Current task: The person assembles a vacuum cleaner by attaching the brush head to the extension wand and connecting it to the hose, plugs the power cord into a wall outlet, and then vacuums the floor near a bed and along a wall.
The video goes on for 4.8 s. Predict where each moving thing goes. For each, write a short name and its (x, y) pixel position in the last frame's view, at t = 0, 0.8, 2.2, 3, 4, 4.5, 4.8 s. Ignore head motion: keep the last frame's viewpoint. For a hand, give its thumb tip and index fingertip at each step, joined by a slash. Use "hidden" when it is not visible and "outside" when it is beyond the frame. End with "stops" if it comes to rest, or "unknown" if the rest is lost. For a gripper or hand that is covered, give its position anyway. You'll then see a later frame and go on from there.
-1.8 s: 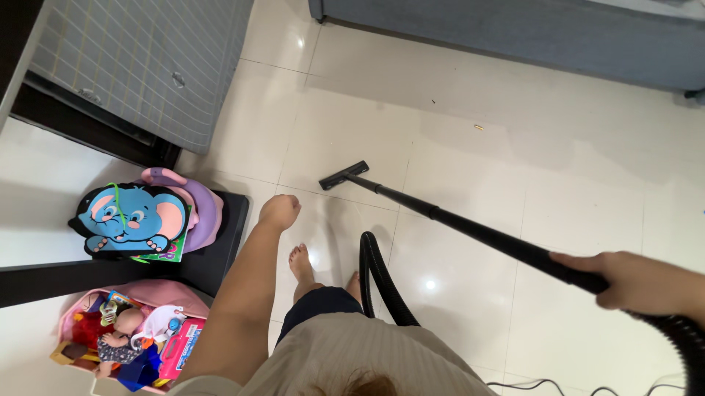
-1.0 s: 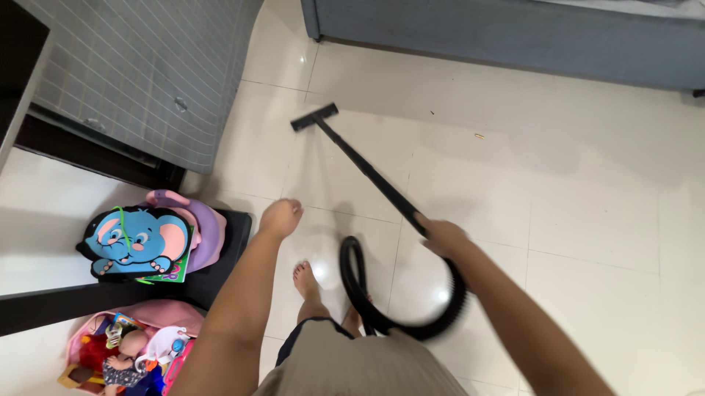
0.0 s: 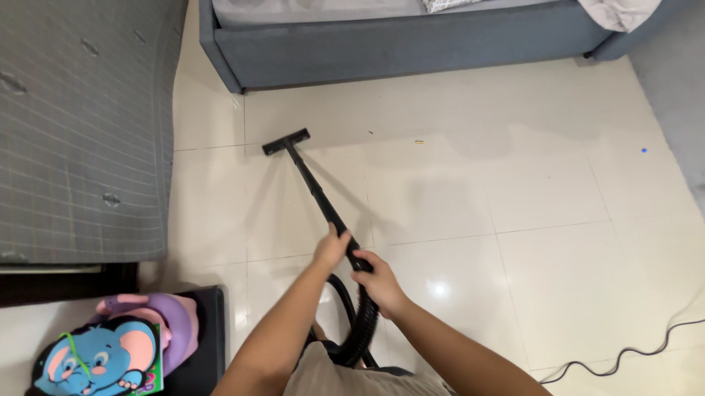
black vacuum wand with brush head and hose: (327, 209) (315, 139) (372, 212) (411, 233) (398, 185) (411, 137) (427, 178)
left hand: (349, 231)/(329, 223) (334, 170)/(332, 163) (392, 251)/(379, 238) (424, 282)/(422, 259) (402, 228)/(398, 213) (334, 182)/(331, 183) (357, 156)/(351, 155)
right hand: (353, 276)/(352, 254) (343, 182)/(350, 163) (391, 296)/(397, 270) (437, 340)/(439, 301) (402, 255)/(413, 232) (416, 196)/(426, 180) (427, 252)/(442, 233)

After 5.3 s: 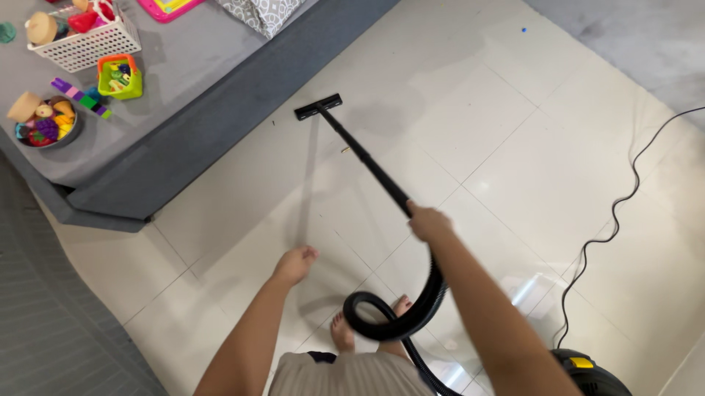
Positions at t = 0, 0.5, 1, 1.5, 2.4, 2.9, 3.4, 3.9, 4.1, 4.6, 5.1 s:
black vacuum wand with brush head and hose: (374, 168) (467, 250) (416, 188) (483, 223) (503, 134) (503, 205) (475, 281) (515, 227) (554, 197) (630, 104) (601, 160)
left hand: (317, 251)/(312, 249) (338, 241)/(331, 241) (340, 244)/(337, 243) (350, 226)/(342, 224) (385, 189)/(378, 183) (403, 185)/(398, 184) (417, 214)/(412, 213) (417, 177)/(412, 178) (422, 158)/(416, 159) (461, 135)/(451, 138) (482, 127)/(471, 131)
right hand: (411, 223)/(412, 200) (559, 356)/(544, 307) (446, 253)/(447, 229) (534, 307)/(535, 277) (506, 182)/(510, 172) (495, 280)/(512, 262) (432, 365)/(458, 354) (473, 290)/(505, 277) (524, 265)/(546, 244) (608, 163)/(617, 148) (623, 260)/(625, 223)

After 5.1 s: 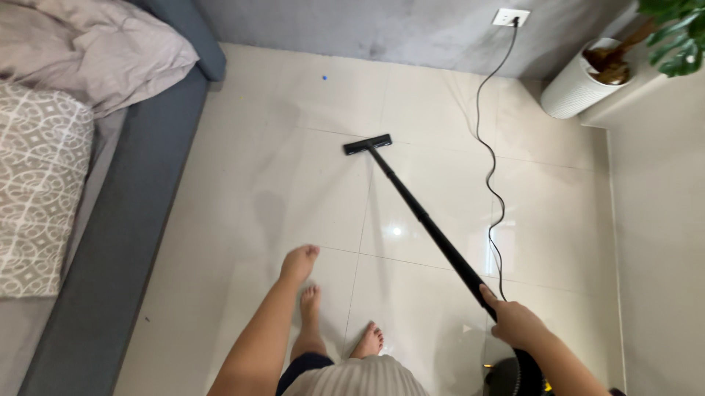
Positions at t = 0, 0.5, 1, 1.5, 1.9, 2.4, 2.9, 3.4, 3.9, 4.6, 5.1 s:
black vacuum wand with brush head and hose: (430, 225) (368, 143) (344, 107) (328, 97) (290, 116) (255, 106) (262, 128) (274, 108) (270, 95) (316, 90) (456, 156)
left hand: (318, 249)/(314, 251) (310, 213)/(307, 216) (264, 201)/(263, 208) (278, 202)/(274, 210) (260, 212)/(258, 222) (252, 236)/(251, 244) (259, 228)/(257, 238) (255, 230)/(254, 241) (239, 188)/(236, 190) (254, 161)/(252, 161) (336, 179)/(333, 181)
right hand: (497, 326)/(481, 279) (414, 213)/(402, 185) (381, 174)/(376, 148) (364, 159)/(358, 132) (352, 170)/(336, 149) (306, 150)/(291, 130) (335, 162)/(315, 147) (332, 140)/(328, 125) (320, 131)/(317, 114) (353, 135)/(356, 117) (469, 232)/(478, 203)

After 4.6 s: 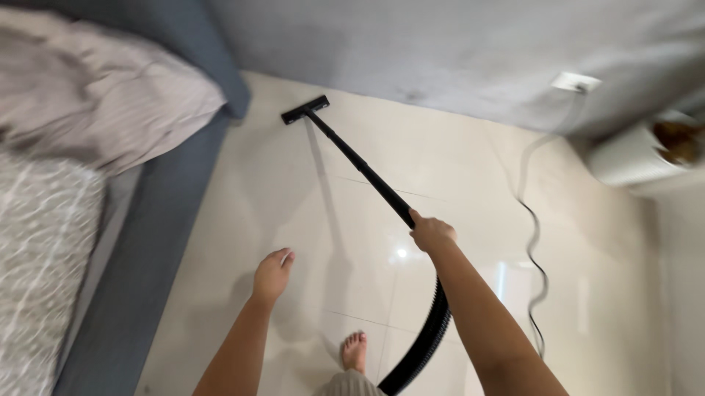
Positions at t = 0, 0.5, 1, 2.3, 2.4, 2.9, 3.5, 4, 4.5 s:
black vacuum wand with brush head and hose: (369, 174) (530, 266) outside outside outside (685, 374) (663, 289) (684, 245) outside
left hand: (292, 254)/(288, 249) (390, 287)/(383, 283) (477, 359)/(468, 352) outside/(543, 390) outside/(538, 386) (511, 322)/(500, 315) (548, 273)/(536, 272) (523, 266)/(511, 264) (578, 312)/(566, 308)
right hand: (412, 234)/(414, 209) (547, 367)/(556, 327) outside outside outside outside outside/(689, 377) outside outside

